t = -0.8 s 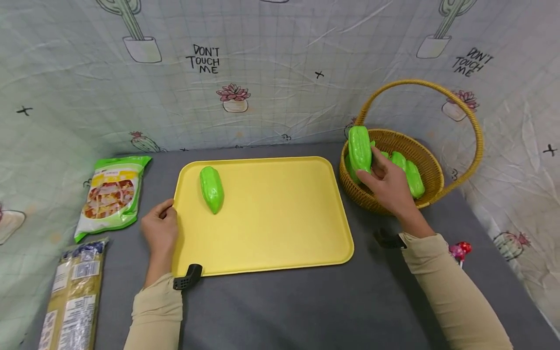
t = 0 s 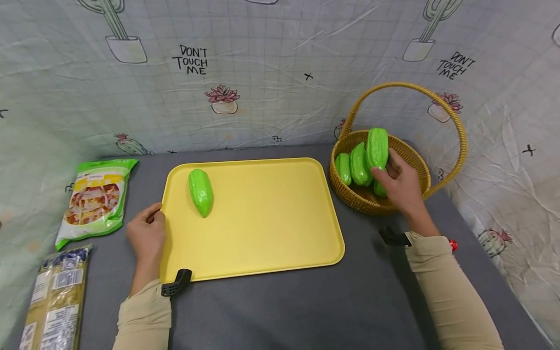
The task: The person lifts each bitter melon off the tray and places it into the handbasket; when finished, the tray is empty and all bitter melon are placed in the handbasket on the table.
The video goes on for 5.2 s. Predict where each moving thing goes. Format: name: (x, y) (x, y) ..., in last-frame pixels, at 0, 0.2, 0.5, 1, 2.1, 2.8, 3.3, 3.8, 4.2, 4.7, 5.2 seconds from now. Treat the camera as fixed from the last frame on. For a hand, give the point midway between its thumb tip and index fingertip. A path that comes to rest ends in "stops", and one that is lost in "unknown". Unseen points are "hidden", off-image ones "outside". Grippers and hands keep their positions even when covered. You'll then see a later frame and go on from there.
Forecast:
green bitter melon: (377, 151) (379, 152) (381, 155) (380, 159) (380, 161) stops
right hand: (378, 155) (381, 156) (383, 157) (382, 162) (381, 162) (386, 160) (384, 155) (359, 153) (328, 161) (304, 164) (264, 179)

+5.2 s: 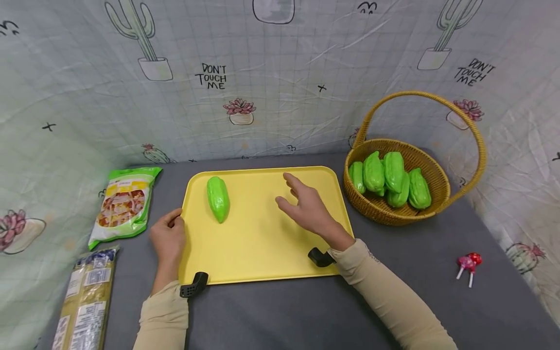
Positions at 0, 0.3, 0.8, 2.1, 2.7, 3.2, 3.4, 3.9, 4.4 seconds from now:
right hand: (278, 186) (268, 191) (244, 199) (226, 201) (219, 202) (213, 203) stops

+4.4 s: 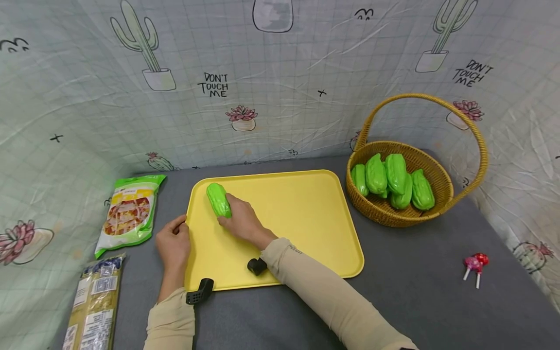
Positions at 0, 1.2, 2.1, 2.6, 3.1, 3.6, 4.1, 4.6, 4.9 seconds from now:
green bitter melon: (219, 201) (221, 198) (230, 193) (240, 189) (254, 184) (273, 180) (286, 177) (299, 174) (309, 173)
right hand: (218, 207) (220, 202) (228, 198) (239, 195) (255, 190) (274, 186) (288, 184) (301, 181) (312, 180)

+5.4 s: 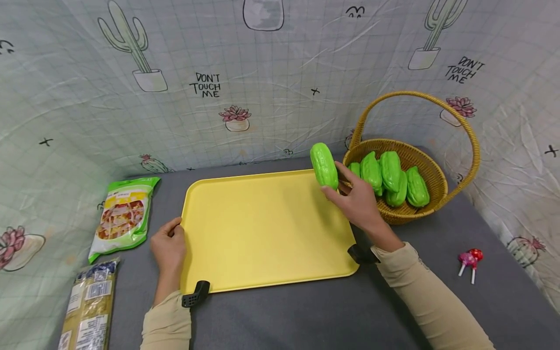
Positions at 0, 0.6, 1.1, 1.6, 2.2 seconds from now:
green bitter melon: (325, 167) (355, 163) (374, 162) (397, 160) (409, 160)
right hand: (328, 175) (359, 170) (378, 166) (400, 162) (411, 162)

